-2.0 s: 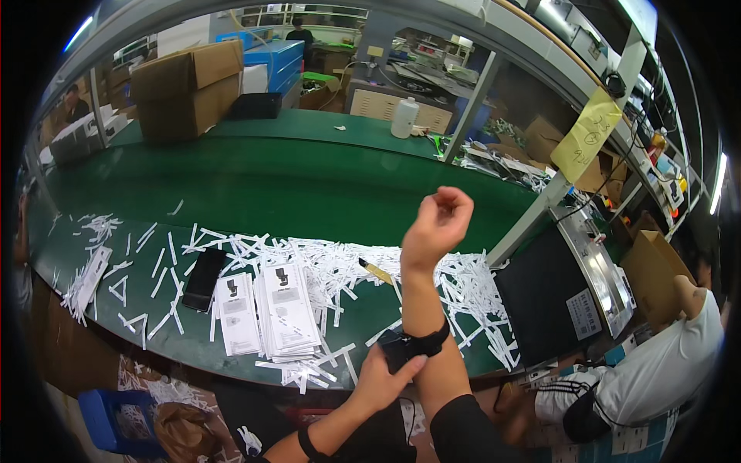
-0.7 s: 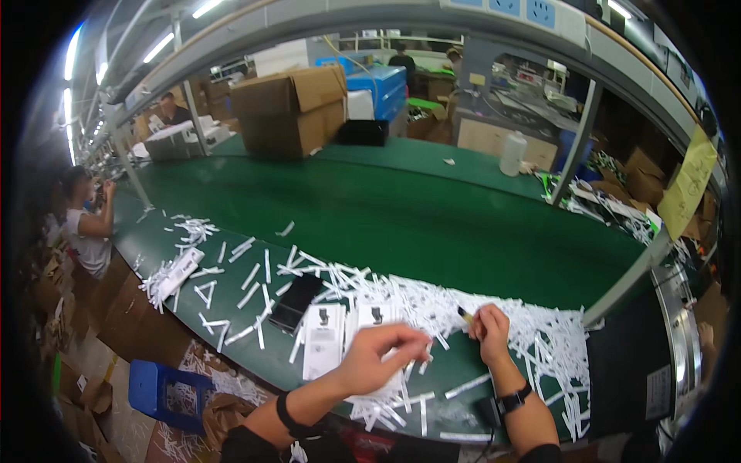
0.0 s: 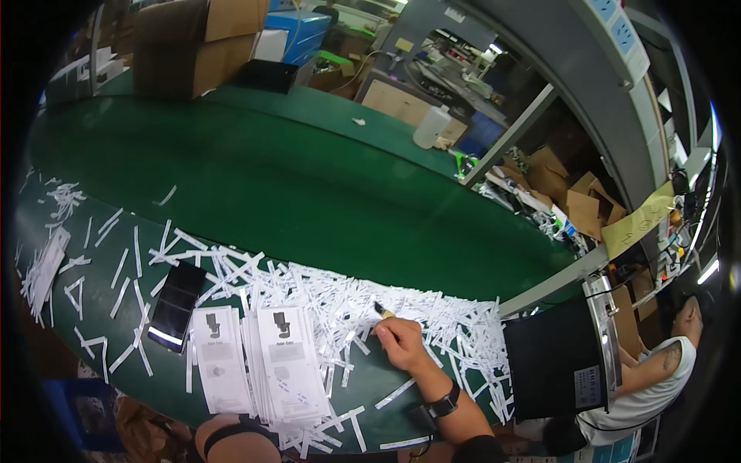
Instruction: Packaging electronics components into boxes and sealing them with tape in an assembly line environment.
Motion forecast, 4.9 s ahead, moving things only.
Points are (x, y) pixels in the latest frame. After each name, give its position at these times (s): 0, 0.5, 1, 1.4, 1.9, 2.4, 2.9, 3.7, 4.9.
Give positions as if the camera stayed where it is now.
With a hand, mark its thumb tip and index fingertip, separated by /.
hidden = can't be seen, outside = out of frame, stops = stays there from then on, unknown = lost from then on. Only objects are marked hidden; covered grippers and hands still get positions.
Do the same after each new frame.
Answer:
right hand: (378, 329)/(376, 331) (374, 325)/(374, 326) (377, 315)/(376, 317) (380, 312)/(378, 316) (375, 312)/(374, 316) (397, 309)/(392, 315) (395, 309)/(389, 313) (407, 313)/(412, 294) (395, 314)/(393, 312)

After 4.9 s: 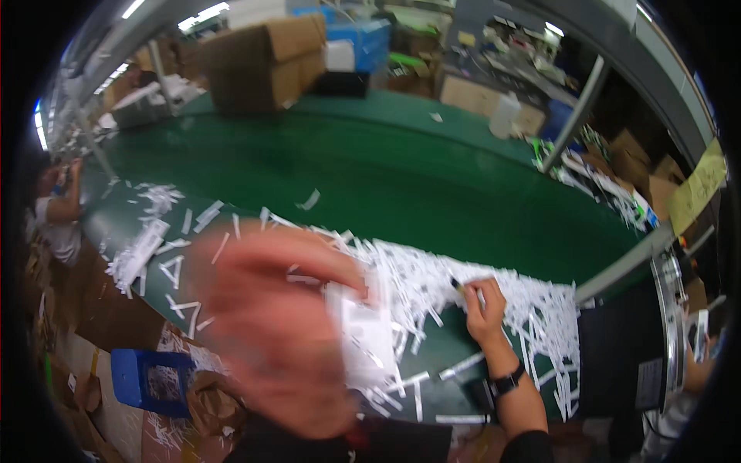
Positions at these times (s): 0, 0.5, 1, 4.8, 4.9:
right hand: (465, 284)/(463, 283) (469, 279)/(467, 275) (458, 279)/(455, 276) (449, 281)/(447, 274) (449, 279)/(447, 272)

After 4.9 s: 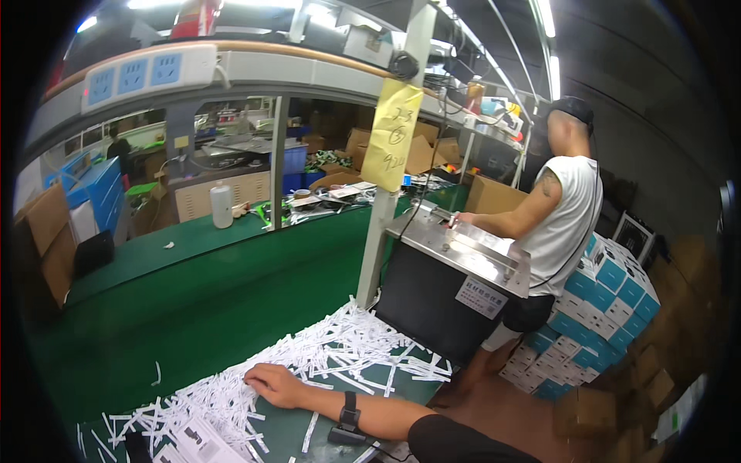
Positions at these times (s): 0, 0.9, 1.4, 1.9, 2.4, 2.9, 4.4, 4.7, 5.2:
right hand: (252, 382)/(247, 378) (270, 286)/(266, 282) (334, 263)/(318, 247) (230, 403)/(256, 309) (222, 418)/(244, 333) (218, 418)/(214, 354) (227, 401)/(221, 392) (226, 393)/(205, 363) (278, 338)/(266, 342)

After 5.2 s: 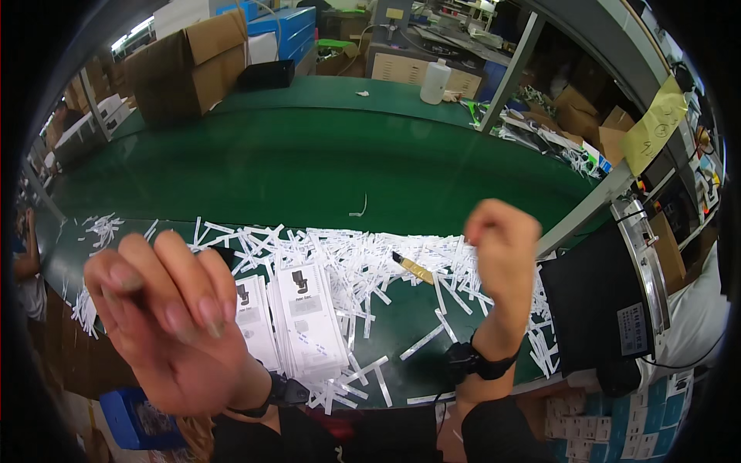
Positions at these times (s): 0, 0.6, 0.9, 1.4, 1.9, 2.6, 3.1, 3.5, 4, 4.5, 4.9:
yellow utility knife: (415, 269) (406, 265) (409, 255) (416, 234) (465, 195) (419, 207) (415, 206) (410, 214) (389, 228) (392, 304) (392, 304)
pile of white paper strips: (457, 260) (457, 260) (457, 260) (457, 260) (457, 260) (457, 260) (457, 260) (457, 260) (457, 260) (483, 266) (463, 224)
left hand: (110, 313)/(129, 275) (167, 335)/(192, 324) (195, 332)/(214, 320) (266, 314)/(271, 301) (349, 277)/(365, 261) (471, 273)/(421, 186) (461, 292)/(408, 198) (424, 299)/(374, 189) (304, 291)/(238, 196) (284, 316)/(219, 240) (272, 304)/(228, 240)
right hand: (484, 238)/(470, 234) (413, 282)/(418, 259) (410, 268)/(408, 260) (424, 239)/(427, 238) (463, 193)/(461, 194) (448, 212)/(430, 208) (427, 219)/(413, 217) (409, 214)/(401, 217) (391, 238)/(390, 231) (451, 302)/(486, 276) (448, 239)/(483, 227)

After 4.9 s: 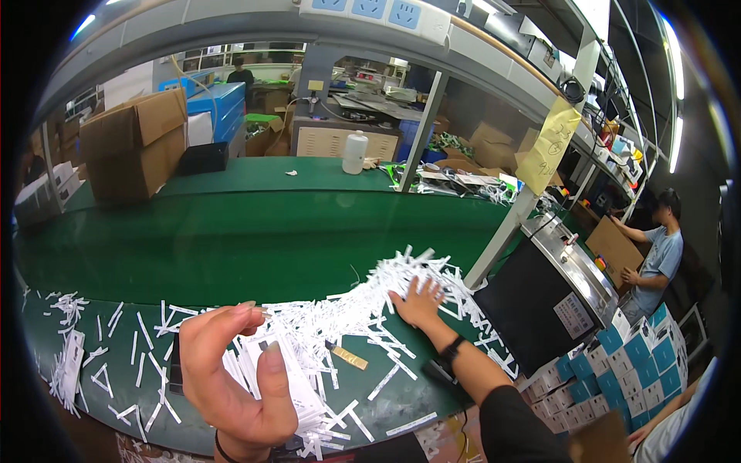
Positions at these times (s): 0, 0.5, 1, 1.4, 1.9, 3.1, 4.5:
pile of white paper strips: (399, 278) (371, 264) (346, 263) (361, 259) (418, 260) stops
left hand: (269, 350)/(239, 307) (277, 336)/(271, 307) (301, 335)/(305, 313) (288, 342)/(292, 323) (303, 361)/(311, 345) outside outside
right hand: (389, 294)/(418, 277) (386, 306)/(404, 276) (330, 289)/(360, 263) (355, 293)/(372, 264) (405, 450)/(408, 442) (377, 439)/(371, 440) (461, 447)/(463, 440)

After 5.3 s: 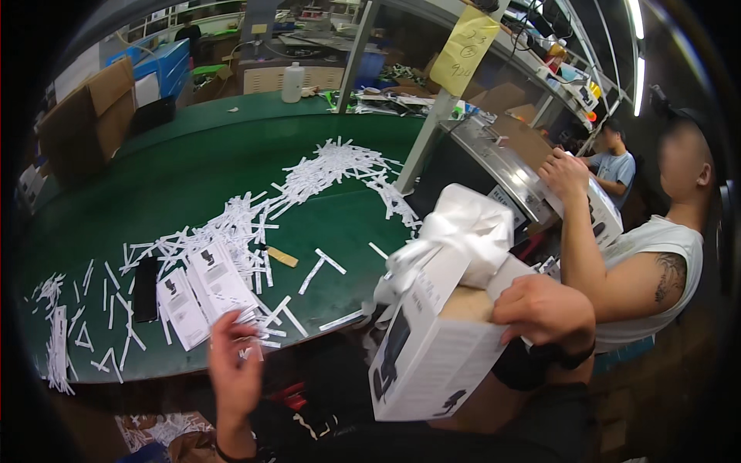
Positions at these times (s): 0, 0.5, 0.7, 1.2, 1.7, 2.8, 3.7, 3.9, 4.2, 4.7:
yellow utility knife: (280, 256) (280, 256) (280, 256) (280, 256) (280, 256) (280, 256) (279, 252) (279, 256) (262, 259) hidden
white product box: (446, 336) (465, 372) (466, 372) (443, 368) (499, 374) (369, 219) (359, 206) stops
bundle of white backing ribbon: (440, 245) (469, 311) (460, 318) (478, 245) (404, 377) hidden hidden hidden hidden hidden
left hand: (262, 346)/(234, 308) (432, 329)/(433, 308) (428, 326)/(426, 317) (474, 236)/(466, 230) (434, 350)/(444, 331) (351, 364)/(354, 367) (170, 331)/(159, 318) (135, 298)/(119, 285) (209, 233)/(206, 209) (326, 195)/(332, 187)
right hand: (505, 340)/(509, 321) (495, 376)/(493, 363) (495, 377)/(496, 364) (474, 393)/(465, 390) (535, 395)/(533, 390) (415, 230)/(418, 225) (287, 256)/(293, 257) (286, 259)/(292, 261) (267, 273)/(271, 271) (246, 265)/(246, 260)

